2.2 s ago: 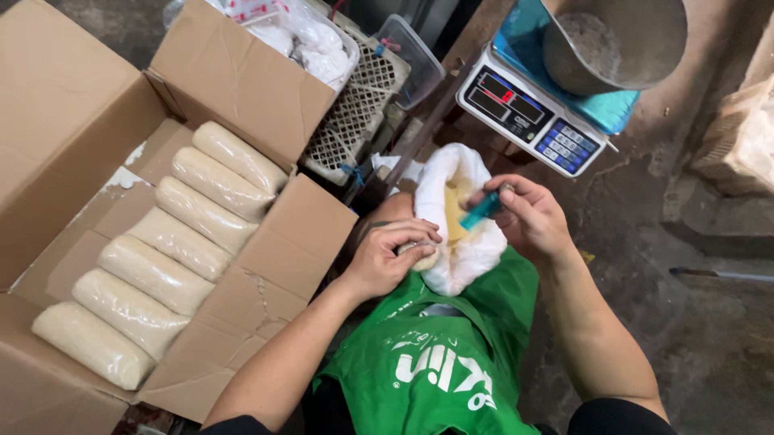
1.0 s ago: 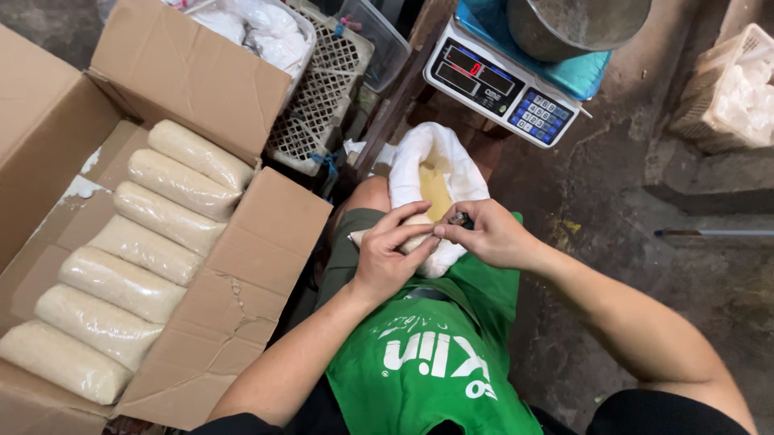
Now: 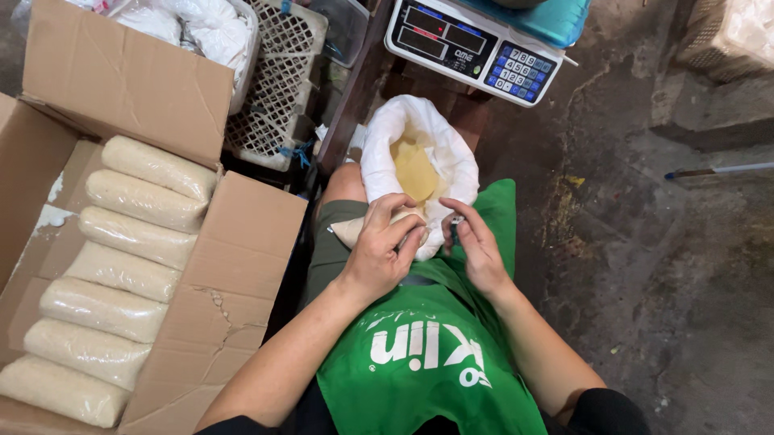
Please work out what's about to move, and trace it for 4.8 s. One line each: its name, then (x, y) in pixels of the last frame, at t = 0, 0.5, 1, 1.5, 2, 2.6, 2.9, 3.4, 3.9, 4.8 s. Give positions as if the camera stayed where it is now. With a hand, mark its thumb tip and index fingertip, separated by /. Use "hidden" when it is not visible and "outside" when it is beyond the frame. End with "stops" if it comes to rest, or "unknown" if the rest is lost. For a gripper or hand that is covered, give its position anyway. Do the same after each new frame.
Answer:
teal lighter: (456, 230) (446, 229) (443, 233) (443, 230) (469, 214) (468, 212) (450, 216) (442, 219) (433, 213) (369, 235)
filled clear bag of sugar: (377, 231) (375, 230) (374, 231) (374, 231) (377, 232) (380, 227) (380, 225) (384, 228) (378, 237) (139, 283)
left hand: (422, 234)/(421, 223) (422, 232)/(421, 223) (423, 232)/(422, 223) (423, 233)/(421, 222) (420, 233)/(417, 225) (417, 232)/(415, 222) (417, 230)/(416, 219) (411, 227)/(390, 179) (400, 264)/(380, 203) (140, 267)/(81, 284)
right hand: (463, 223)/(443, 204) (457, 215)/(450, 217) (454, 222)/(447, 223) (454, 218)/(446, 220) (473, 219)/(472, 201) (480, 206)/(474, 202) (461, 209)/(458, 205) (447, 210)/(449, 209) (446, 199)/(435, 202) (377, 218)/(372, 217)

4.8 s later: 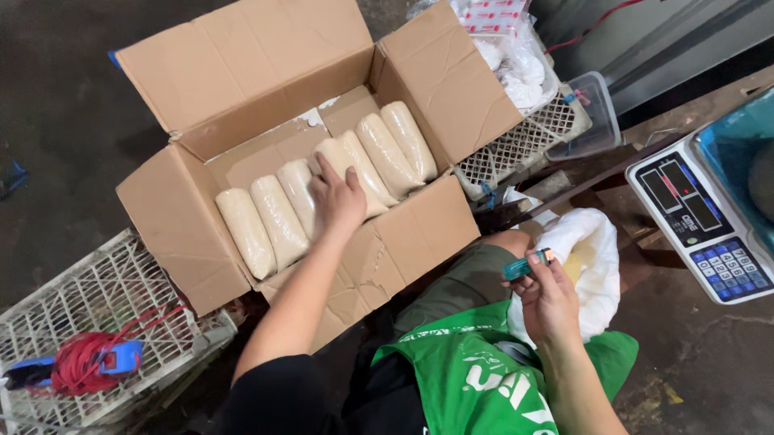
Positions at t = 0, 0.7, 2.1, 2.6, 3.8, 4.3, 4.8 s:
teal lighter: (526, 265) (550, 205) (493, 159) stops
white sack of sugar: (574, 272) (574, 272) (548, 269) (564, 274) (580, 289) (582, 288) (614, 310)
yellowish plastic scoop: (573, 258) (573, 258) (573, 258) (573, 258) (573, 258) (597, 295) (640, 320)
left hand: (351, 166)/(313, 150) (422, 178)/(418, 184) (546, 267)/(523, 223) (549, 226)/(541, 226) (551, 264)/(544, 214) (563, 232)/(558, 232) (573, 258)/(569, 254)
right hand: (537, 259)/(530, 256) (561, 203)/(560, 200) (569, 286)/(581, 300) (619, 319)/(605, 306) (510, 284)/(527, 280) (541, 308)/(549, 321) (579, 316)/(602, 328)

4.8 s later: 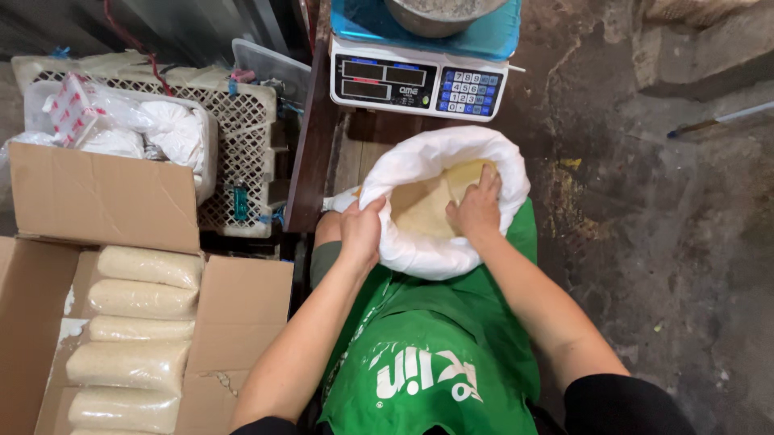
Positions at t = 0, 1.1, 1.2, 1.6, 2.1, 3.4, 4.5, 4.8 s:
white sack of sugar: (443, 201) (431, 209) (429, 208) (427, 206) (427, 203) (405, 208) stops
yellowish plastic scoop: (468, 181) (397, 205) (394, 203) (391, 207) (387, 205) (396, 215) (391, 237) (391, 237)
left hand: (381, 197)/(382, 191) (380, 206)/(379, 200) (377, 205)/(375, 198) (374, 197)/(367, 187) (373, 190)/(369, 183) (364, 218)/(344, 183) (368, 221)/(380, 198) (384, 204)/(413, 190)
right hand: (449, 206)/(471, 194) (394, 230)/(398, 227) (392, 227)/(394, 225) (391, 213)/(398, 214) (393, 204)/(396, 211) (415, 221)/(411, 230) (416, 219)/(426, 186) (387, 264)/(384, 215)

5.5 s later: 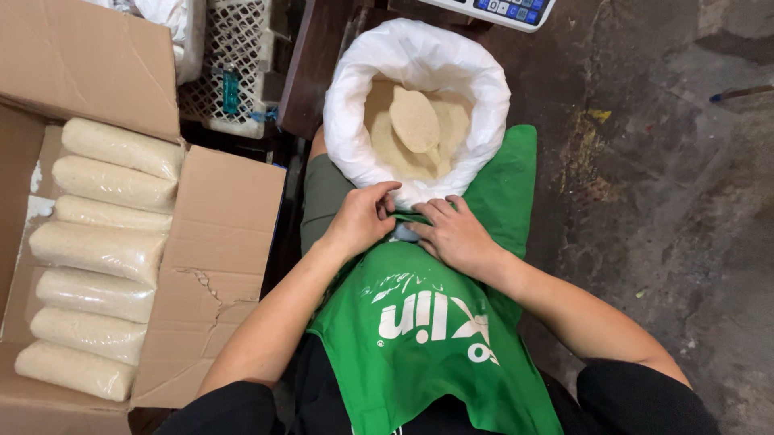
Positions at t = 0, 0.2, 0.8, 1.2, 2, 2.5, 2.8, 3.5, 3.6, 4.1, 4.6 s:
empty clear plastic bag: hidden hidden (414, 227) (418, 225) (437, 228) (470, 199) (470, 194) (451, 168) (443, 166) (421, 175) (423, 189)
left hand: (392, 217)/(402, 186) (395, 221)/(404, 190) (415, 246)/(428, 209) (416, 239)/(427, 215) (423, 244)/(428, 224) (417, 254)/(429, 191) (421, 185)/(439, 178) (373, 150)/(386, 149) (367, 147)/(374, 146) (396, 163)/(398, 167) (400, 169)/(409, 168)
right hand: (424, 245)/(411, 225) (424, 242)/(422, 234) (433, 234)/(432, 226) (433, 231)/(437, 221) (442, 224)/(450, 216) (514, 172)/(532, 169) (508, 168)/(524, 164) (521, 144)/(533, 149) (523, 130)/(529, 140) (437, 193)/(450, 143) (442, 163)/(443, 160)

